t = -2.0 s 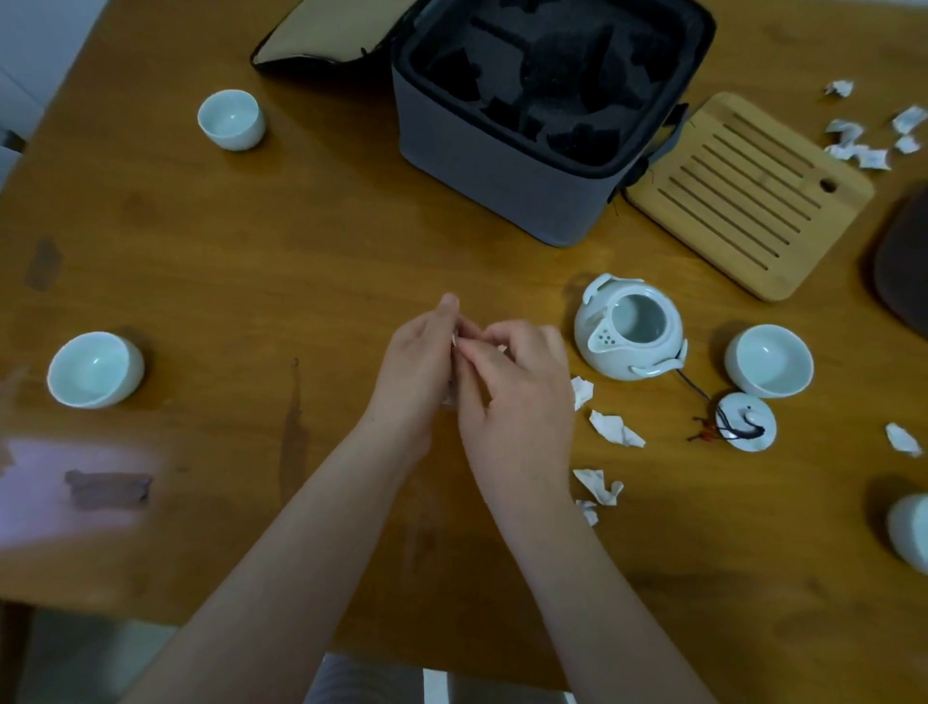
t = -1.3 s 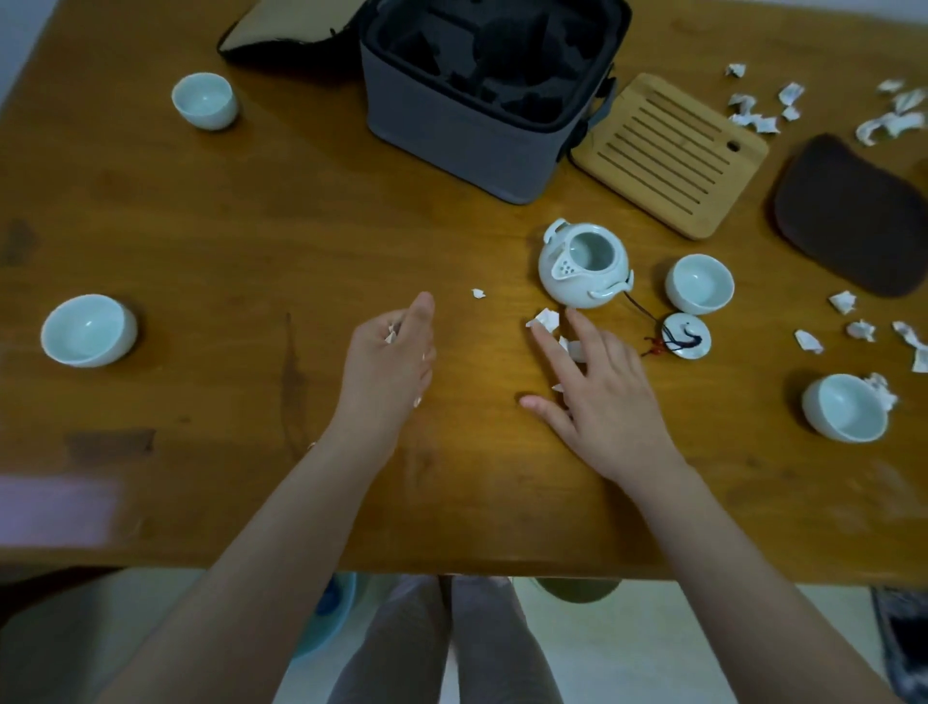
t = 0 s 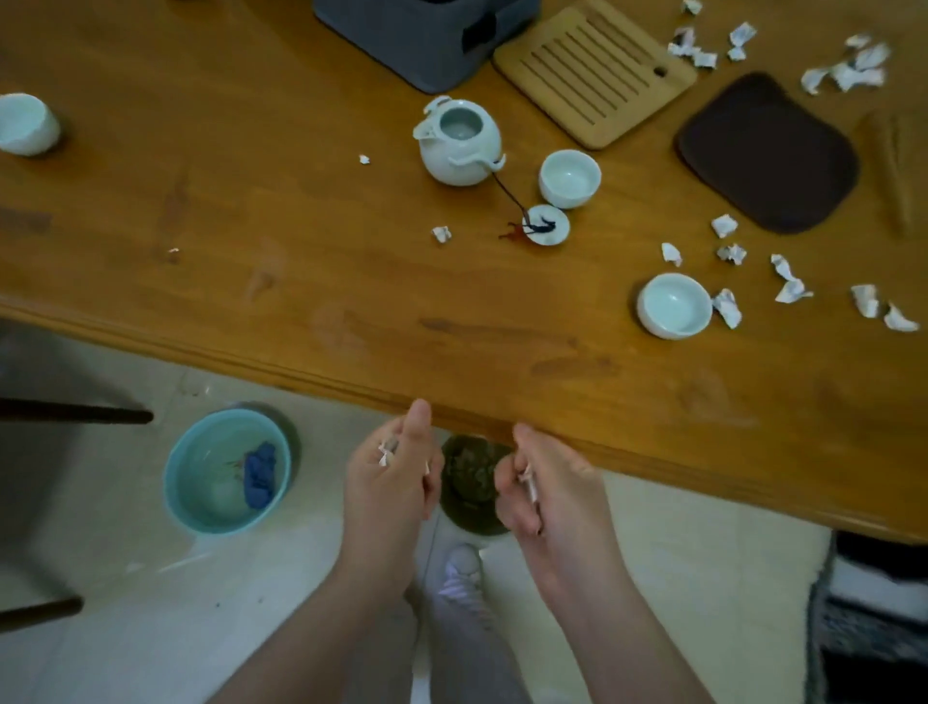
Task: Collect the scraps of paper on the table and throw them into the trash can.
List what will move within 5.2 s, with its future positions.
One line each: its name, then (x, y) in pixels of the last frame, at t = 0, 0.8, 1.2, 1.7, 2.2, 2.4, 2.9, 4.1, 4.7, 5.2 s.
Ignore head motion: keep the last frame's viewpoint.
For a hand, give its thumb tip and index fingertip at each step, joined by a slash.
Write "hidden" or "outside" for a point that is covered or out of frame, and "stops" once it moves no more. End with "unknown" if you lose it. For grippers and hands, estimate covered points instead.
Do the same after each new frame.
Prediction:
bunch of white paper scraps: (387, 451) (466, 523) (487, 501) (483, 489) hidden hidden hidden hidden hidden hidden
bunch of white paper scraps: (529, 483) (517, 526) (518, 506) (491, 492) hidden hidden hidden hidden hidden hidden
left hand: (420, 402)/(426, 466) (466, 488)/(476, 488) (484, 475)/(498, 486) (457, 483)/(470, 477) (335, 462)/(351, 460) (285, 427)/(313, 420) (329, 270)/(345, 268) (362, 153)/(366, 159) (236, 137)/(237, 137) (159, 247)/(166, 240)
right hand: (516, 429)/(519, 464) (513, 495)/(508, 494) (538, 486)/(519, 490) (526, 479)/(515, 477) (416, 466)/(391, 465) (385, 414)/(359, 411) (444, 262)/(442, 250) (442, 267)/(431, 236) (438, 221)/(425, 196) (387, 229)/(372, 229)

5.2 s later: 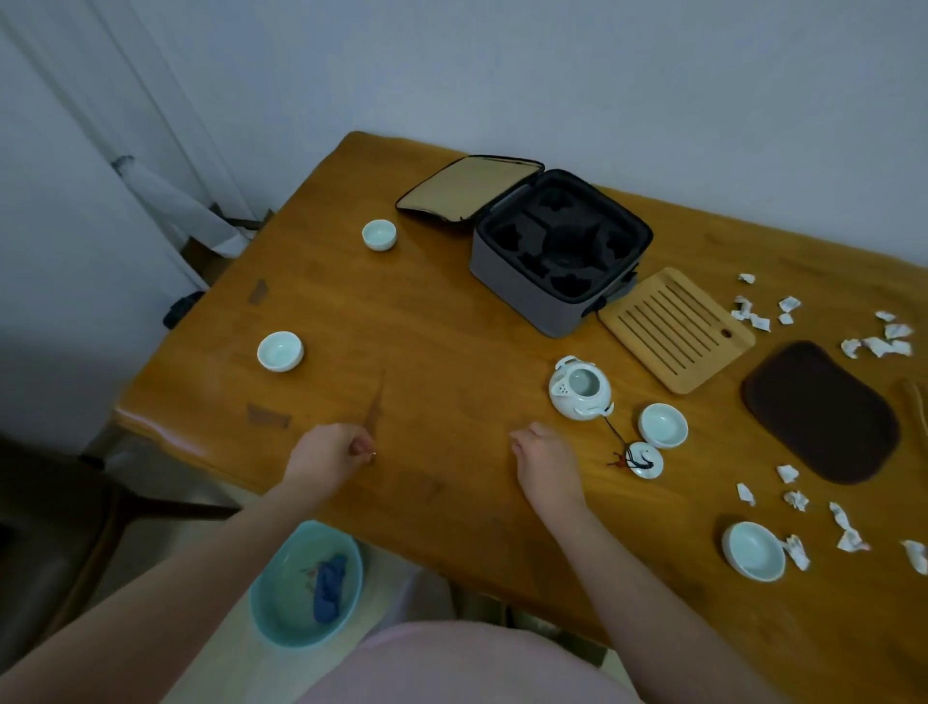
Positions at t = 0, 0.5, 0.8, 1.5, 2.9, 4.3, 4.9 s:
crumpled white paper scrap: hidden hidden hidden hidden (635, 494) (720, 553) (801, 568)
bunch of white paper scraps: (798, 507) (798, 507) (798, 507) (798, 507) (791, 503) (731, 487) (841, 484)
left hand: (367, 453)/(373, 449) (369, 446)/(374, 451) (379, 432)/(384, 435) (560, 488)/(572, 475) (684, 475)/(704, 491) (777, 535)/(806, 543) (861, 546)/(895, 554)
right hand: (527, 454)/(514, 450) (527, 454)/(511, 440) (521, 451)/(511, 437) (564, 489)/(557, 488) (819, 527)/(824, 500) (769, 517)/(759, 493) (866, 482)/(912, 514)

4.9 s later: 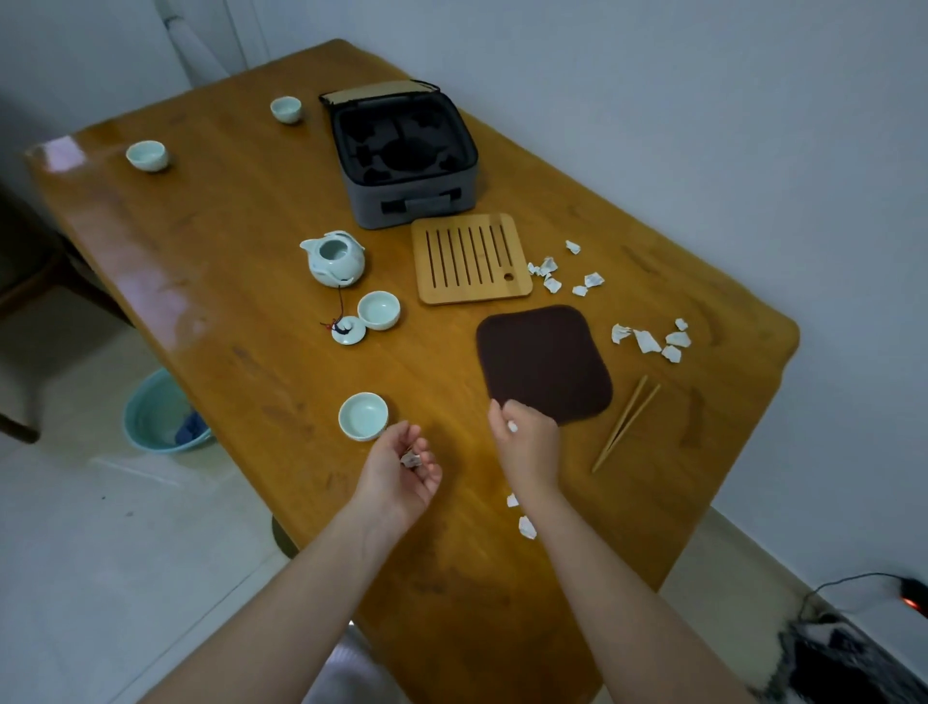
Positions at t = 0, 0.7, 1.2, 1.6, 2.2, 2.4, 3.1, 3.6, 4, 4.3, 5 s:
crumpled white paper scrap: (412, 460) (445, 494) (426, 503) (448, 507) (520, 493) hidden hidden hidden hidden hidden hidden
bunch of white paper scraps: (512, 427) (514, 510) (510, 502) (506, 495) (545, 492) (599, 500) (745, 465) (664, 368) (622, 317) (606, 298) hidden
bunch of white paper scraps: (655, 340) (655, 340) (655, 340) (655, 340) (655, 340) (655, 340) (655, 340) (655, 340) (655, 340) (641, 338) (584, 293)
left hand: (414, 424)/(424, 431) (448, 465)/(460, 465) (430, 475)/(438, 473) (452, 475)/(467, 476) (519, 465)/(546, 452) (564, 465)/(591, 454) (685, 428)/(708, 422) (635, 399)/(646, 327) (583, 300)/(599, 311) (598, 293)/(603, 310) (568, 271)/(546, 241)
right hand: (495, 407)/(503, 439) (500, 498)/(521, 504) (491, 480)/(510, 507) (517, 438)/(509, 478) (557, 435)/(538, 448) (595, 440)/(577, 459) (723, 409)/(682, 421) (661, 345)/(633, 322) (662, 314)/(657, 293) (636, 343)/(654, 301) (570, 298)/(573, 253)

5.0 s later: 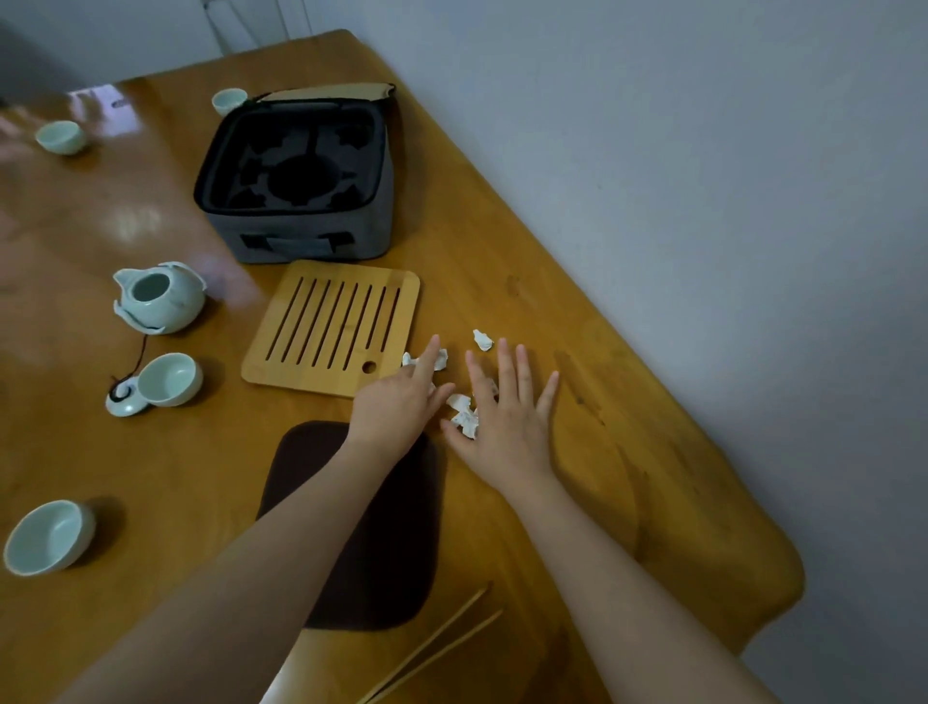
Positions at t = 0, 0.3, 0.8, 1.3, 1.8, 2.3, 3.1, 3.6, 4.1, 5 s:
bunch of white paper scraps: hidden hidden hidden (419, 374) (437, 386) (343, 395) outside outside outside outside
bunch of white paper scraps: (465, 415) (463, 397) (450, 385) (454, 394) (463, 409) (527, 397) (212, 677) outside outside outside
left hand: (449, 379)/(433, 328) (451, 372)/(428, 338) (448, 390)/(425, 400) (426, 384)/(416, 369) (430, 383)/(418, 389) (347, 377)/(355, 416) outside outside outside outside
right hand: (443, 417)/(472, 352) (448, 391)/(450, 343) (463, 382)/(468, 384) (443, 389)/(462, 385) (459, 389)/(472, 409) (513, 392)/(526, 411) (245, 590)/(214, 633) (30, 576)/outside outside outside

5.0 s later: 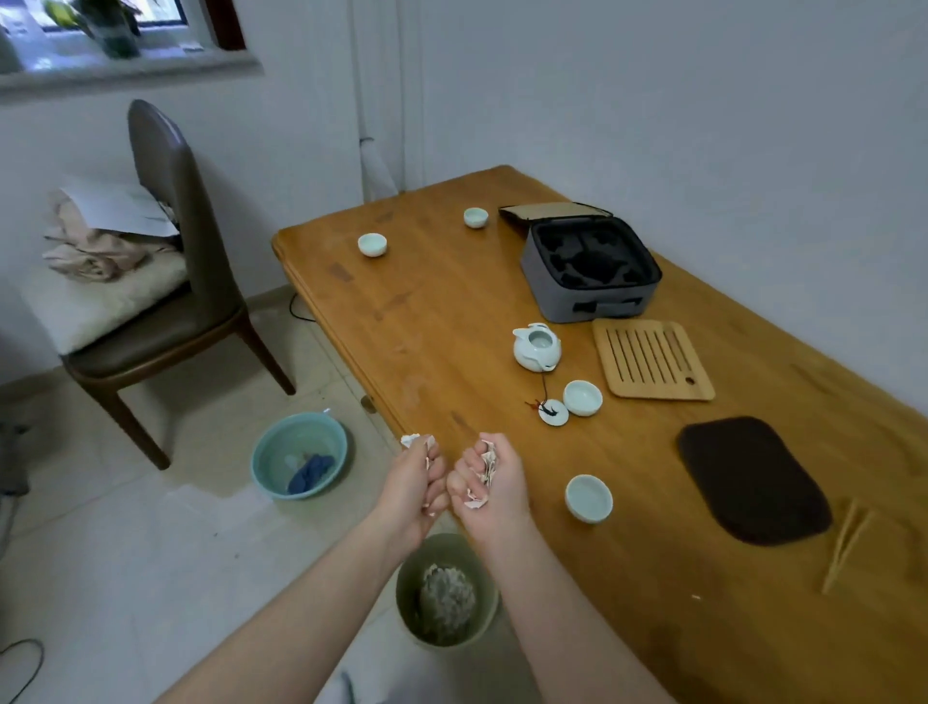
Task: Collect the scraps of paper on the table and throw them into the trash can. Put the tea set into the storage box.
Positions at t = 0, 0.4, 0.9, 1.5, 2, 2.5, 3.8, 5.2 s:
bunch of white paper scraps: (422, 451) (385, 474) (401, 550) (432, 571) (433, 542) hidden hidden hidden
bunch of white paper scraps: (483, 473) (407, 518) (441, 585) (449, 579) (440, 547) hidden hidden hidden
gray storage box: (589, 267) (589, 267) (589, 267) (589, 267) (589, 267) (589, 267) (589, 267) (544, 254)
left hand: (434, 443)/(432, 460) (394, 474)/(391, 490) (402, 542)/(406, 561) (429, 563)/(427, 576) (422, 535)/(426, 544) (372, 429)/(376, 440) (465, 249)/(473, 251) (480, 226)/(481, 209)
right hand: (473, 436)/(482, 456) (406, 490)/(410, 508) (449, 563)/(443, 567) (483, 578)/(463, 593) (457, 543)/(439, 548) (400, 449)/(374, 444) (555, 271)/(547, 265) (490, 280)/(495, 254)

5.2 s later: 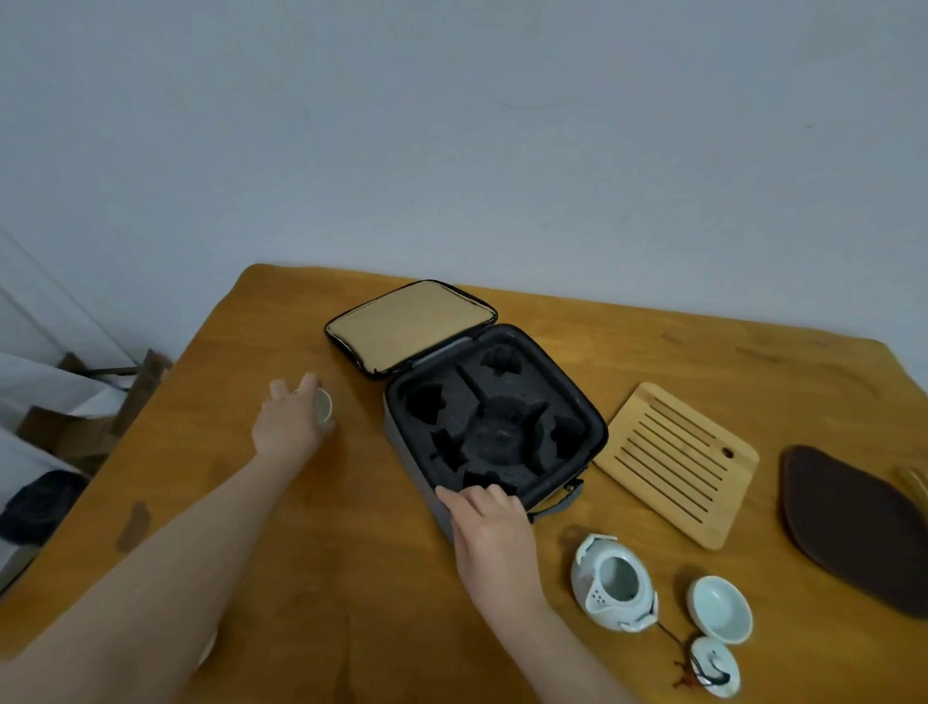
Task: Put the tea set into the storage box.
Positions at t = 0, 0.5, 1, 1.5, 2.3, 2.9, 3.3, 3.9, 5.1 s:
gray storage box: (490, 424) (451, 449) stops
pale celadon teacup: (318, 405) (393, 475) (421, 518) (416, 520) (409, 523) (409, 523) (409, 523) hidden hidden
pale celadon teacup: (207, 646) (207, 646) (207, 646) (207, 646) (188, 640) (214, 598) (310, 554) (527, 507) (515, 485)
left hand: (334, 417)/(313, 391) (418, 488)/(410, 441) (434, 523)/(415, 493) (445, 510)/(433, 458) (235, 658)/(180, 584) (249, 606)/(209, 562) (352, 566)/(306, 501) (520, 540)/(487, 450) (431, 510)/(428, 472)
right hand: (461, 529)/(442, 490) (402, 575)/(387, 535) (478, 559)/(482, 501) (480, 563)/(480, 498) (481, 590)/(480, 494) (482, 594)/(480, 496) (469, 577)/(479, 496) (519, 488)/(513, 466) (500, 500)/(522, 475)

